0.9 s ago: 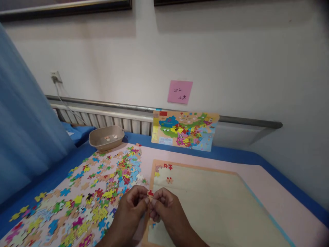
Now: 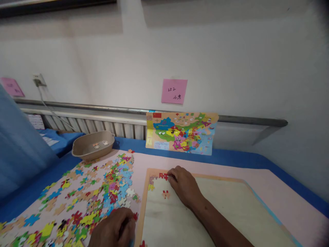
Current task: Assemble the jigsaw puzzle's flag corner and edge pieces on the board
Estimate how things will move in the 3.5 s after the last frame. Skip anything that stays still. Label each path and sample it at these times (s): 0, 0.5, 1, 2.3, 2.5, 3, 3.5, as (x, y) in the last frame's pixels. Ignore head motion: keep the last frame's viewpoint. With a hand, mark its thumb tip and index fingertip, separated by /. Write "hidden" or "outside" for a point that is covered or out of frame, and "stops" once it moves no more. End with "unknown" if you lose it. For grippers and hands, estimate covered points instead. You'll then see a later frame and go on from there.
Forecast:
red and peach puzzle piece: (139, 218) (138, 218) (152, 213) stops

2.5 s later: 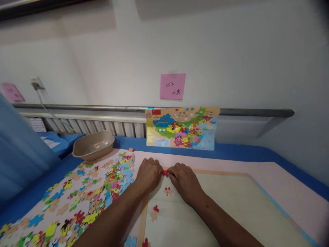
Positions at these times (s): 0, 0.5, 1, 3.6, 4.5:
left hand: (159, 170)/(160, 175) (159, 171)/(160, 175) (159, 171)/(159, 175) (134, 116)/(137, 120) (123, 215)/(133, 212)
right hand: (171, 173)/(169, 177) (169, 173)/(168, 175) (169, 172)/(168, 177) outside/(107, 228) (149, 189)/(146, 192)

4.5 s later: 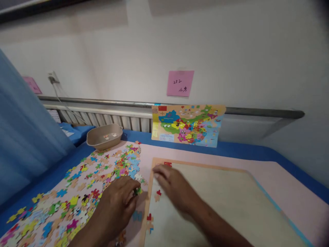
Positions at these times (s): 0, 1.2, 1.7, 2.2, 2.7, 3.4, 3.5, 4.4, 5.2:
peach puzzle piece with two red tips: hidden (171, 176) (171, 176) (170, 175) (169, 175) (169, 175) (168, 174) (166, 170) (167, 173)
left hand: (133, 194)/(140, 192) (136, 192)/(134, 202) stops
right hand: (155, 176)/(152, 177) (175, 176)/(176, 179) (177, 176)/(177, 178) (175, 175)/(175, 178) (174, 175)/(175, 178) (174, 175)/(174, 178) (174, 175)/(174, 178) (170, 172)/(171, 175) (171, 174)/(173, 177)

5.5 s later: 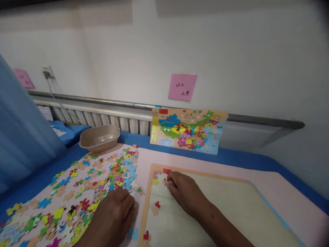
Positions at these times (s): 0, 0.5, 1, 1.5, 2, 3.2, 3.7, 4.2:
left hand: (132, 202)/(130, 214) (133, 203)/(130, 216) (147, 209)/(148, 218) (153, 207)/(156, 207) (160, 177)/(161, 175) (151, 181)/(152, 185) (151, 185)/(151, 192) (135, 223)/(138, 232)
right hand: (172, 183)/(173, 187) (172, 185)/(173, 188) (175, 187)/(174, 189) (177, 186)/(177, 188) (177, 186)/(175, 186) (172, 182)/(165, 180) stops

